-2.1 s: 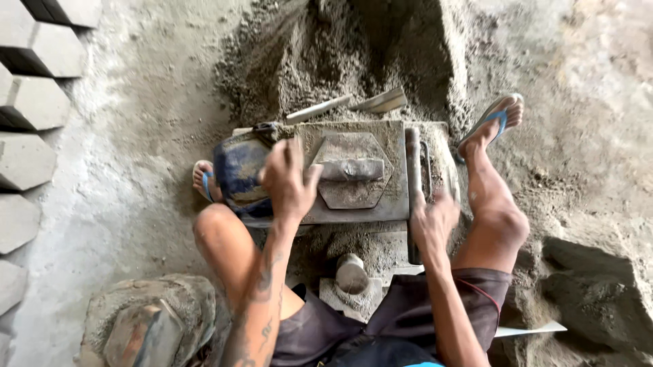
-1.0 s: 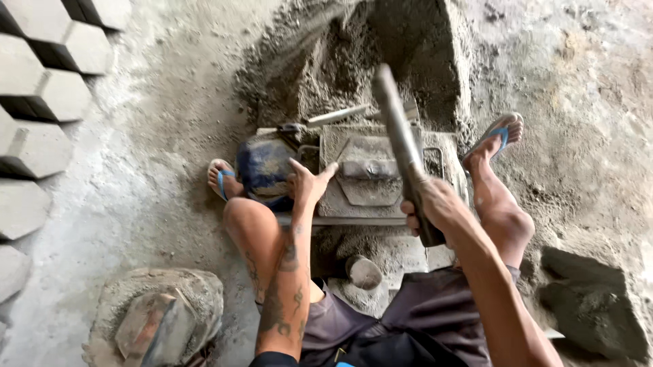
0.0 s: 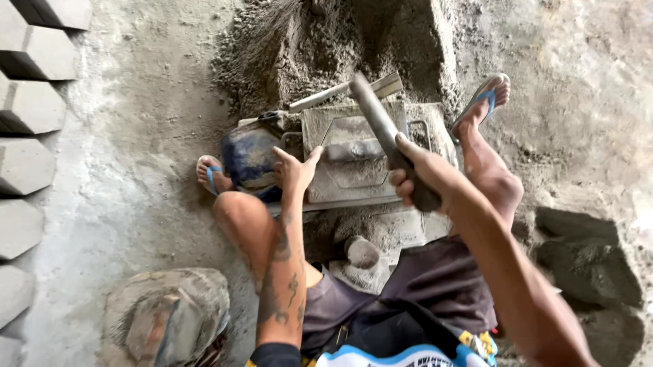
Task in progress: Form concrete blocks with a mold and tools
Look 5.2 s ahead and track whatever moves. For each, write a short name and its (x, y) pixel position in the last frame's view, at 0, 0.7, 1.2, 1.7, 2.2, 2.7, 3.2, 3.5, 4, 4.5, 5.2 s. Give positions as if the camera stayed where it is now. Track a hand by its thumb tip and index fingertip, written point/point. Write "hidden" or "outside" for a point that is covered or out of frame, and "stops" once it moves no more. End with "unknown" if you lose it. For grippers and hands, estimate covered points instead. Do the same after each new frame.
metal rod: (394, 141) (369, 173) (374, 173) (459, 162) (446, 145) (450, 154) stops
square steel mold with handles: (355, 153) (355, 152) (359, 152) (354, 150) (356, 146) (357, 153) (369, 249) (371, 252) (366, 246) (355, 225) (355, 225)
gray hexagonal press plate with handle: (354, 152) (354, 152) (354, 152) (354, 152) (354, 152) (358, 154) (372, 249) (372, 250) (377, 251) (377, 251) (367, 247)
left hand: (318, 145)/(274, 147) (284, 140)/(287, 155) (286, 139)/(284, 148) (318, 146)/(279, 140) (320, 142)/(279, 136) (286, 170)/(276, 159) (296, 229)/(302, 253) (296, 230)/(307, 256) (304, 238)/(309, 252) (353, 232)/(347, 224) (382, 266)/(377, 241)
right hand: (400, 142)/(389, 171) (375, 186)/(377, 214) (382, 184)/(381, 217) (466, 162)/(452, 186) (441, 173)/(446, 199) (413, 120)/(412, 132) (425, 212)/(422, 216) (426, 219)/(425, 228) (407, 225)/(405, 231) (402, 223)/(396, 212) (382, 270)/(376, 243)

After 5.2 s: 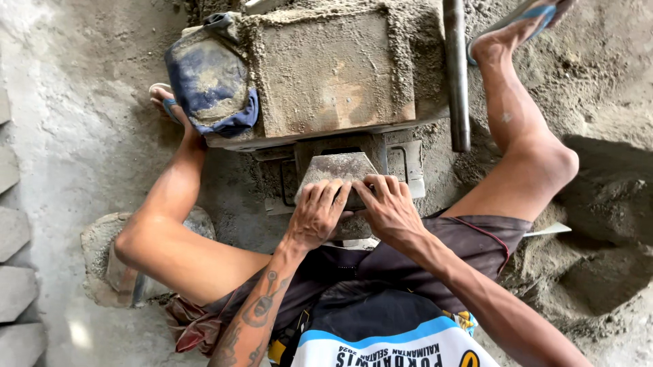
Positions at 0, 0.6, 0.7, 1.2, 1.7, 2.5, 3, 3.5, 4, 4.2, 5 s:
gray hexagonal press plate with handle: (342, 189) (213, 91) (193, 74) (206, 64) (209, 77) stops
fresh hexagonal concrete block: (369, 210) (369, 210) (369, 210) (369, 210) (369, 210) (357, 183) (55, 219) hidden outside outside outside
left hand: (355, 213)/(350, 182) (238, 96)/(214, 72) (218, 75)/(192, 56) (224, 71)/(195, 62) (296, 178)/(302, 179) (292, 161)/(321, 170) outside unknown
right hand: (360, 213)/(354, 184) (251, 89)/(227, 71) (230, 66)/(201, 52) (247, 62)/(229, 47) (419, 149)/(413, 147) unknown

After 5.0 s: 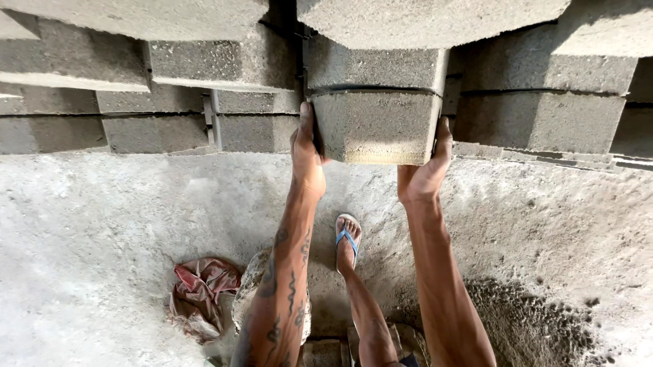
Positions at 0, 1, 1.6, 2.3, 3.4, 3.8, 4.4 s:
thin hexagonal base plate: hidden hidden hidden (334, 289) outside outside outside
left hand: (307, 100)/(329, 118) (343, 148)/(298, 130) (360, 148)/(295, 134) (271, 295)/(279, 268) outside outside outside
right hand: (448, 120)/(441, 107) (454, 142)/(442, 127) (441, 150)/(411, 141) (390, 286)/(374, 253) outside outside outside

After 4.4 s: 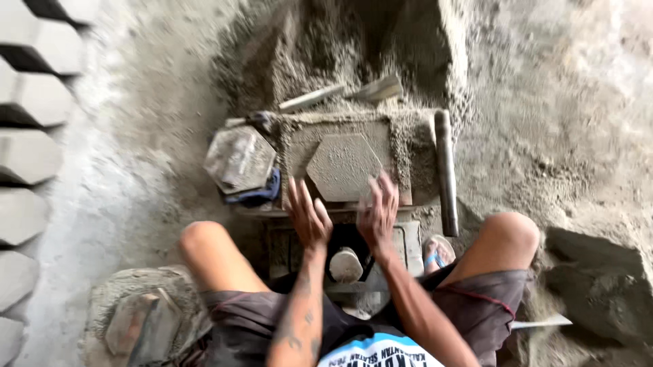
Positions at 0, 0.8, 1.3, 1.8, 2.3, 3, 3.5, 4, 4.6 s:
square steel mold with handles: (345, 255) (348, 249) (355, 250) (358, 267) (354, 170) stops
narrow flat scraper: (311, 98) (311, 98) (311, 98) (311, 98) (311, 98) (334, 88) (283, 41) (329, 83) (321, 48)
wide flat scraper: (375, 90) (375, 90) (375, 90) (375, 90) (375, 90) (363, 92) (436, 31) (397, 87) (402, 47)
left hand: (319, 204)/(306, 184) (198, 188)/(198, 184) (178, 178)/(174, 179) (277, 232)/(282, 250) (188, 149)/(197, 156) (322, 89)/(317, 92) (286, 57)/(281, 67) (329, 91)/(329, 98) (327, 71)/(321, 72)
right hand: (362, 199)/(368, 179) (394, 222)/(401, 221) (460, 144)/(512, 113) (438, 223)/(431, 237) (431, 133)/(419, 139) (370, 85)/(380, 89) (443, 35)/(435, 29) (394, 85)/(392, 78) (408, 74)/(418, 41)

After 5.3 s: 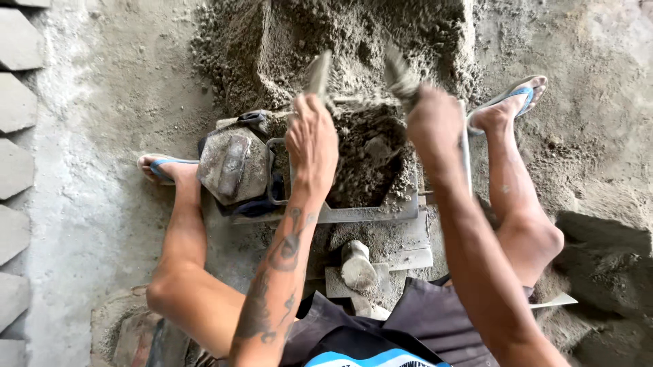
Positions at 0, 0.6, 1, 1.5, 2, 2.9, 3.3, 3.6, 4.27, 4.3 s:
narrow flat scraper: (318, 80) (295, 155) (295, 159) (287, 153) (305, 140) (357, 120) (314, 141) (318, 138) (318, 132) (316, 133)
wide flat scraper: (400, 75) (373, 99) (338, 104) (332, 106) (355, 117) (366, 185) (350, 140) (443, 66) (415, 69) (414, 74)
left hand: (322, 115)/(316, 108) (303, 183)/(298, 177) (301, 183)/(300, 181) (299, 178)/(294, 173) (315, 174)/(312, 159) (333, 147)/(338, 132) (318, 171)/(312, 158) (318, 165)/(313, 154) (315, 152)/(314, 149) (315, 152)/(314, 148)
right hand: (400, 108)/(407, 103) (399, 109)/(398, 102) (362, 105)/(362, 107) (366, 100)/(358, 97) (398, 146)/(384, 135) (396, 178)/(401, 178) (404, 136)/(397, 136) (462, 69)/(452, 64) (427, 70)/(413, 74) (429, 77)/(415, 79)

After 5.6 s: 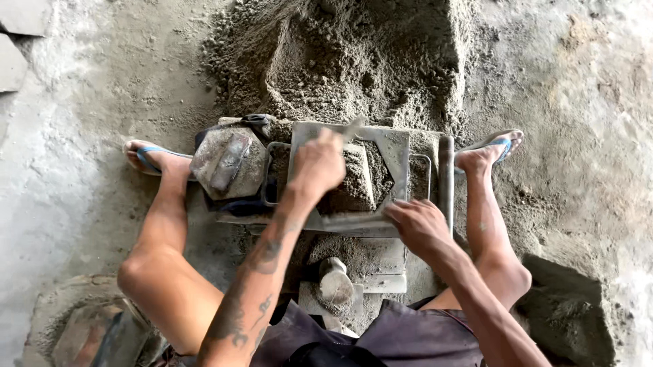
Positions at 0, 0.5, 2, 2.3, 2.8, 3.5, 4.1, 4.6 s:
rusty hexagonal press plate with handle: (100, 336) (100, 336) (100, 336) (100, 336) (107, 328) (309, 180) (354, 174) (361, 172)
narrow flat scraper: (350, 131) (300, 110) (314, 104) stops
wide flat scraper: (362, 218) (342, 139) (378, 104) stops
left hand: (332, 158)/(339, 147) (293, 136)/(290, 130) (135, 275)/(119, 239) outside/(51, 365) (111, 340)/(97, 327) (296, 200)/(304, 174) (349, 178)/(357, 167) (357, 180)/(359, 166)
right hand: (395, 206)/(392, 212) (379, 149)/(379, 154) (109, 285)/(100, 289) (70, 362)/(66, 343) (124, 304)/(104, 307) (323, 159)/(329, 170) (381, 164)/(377, 180) (435, 203)/(458, 208)

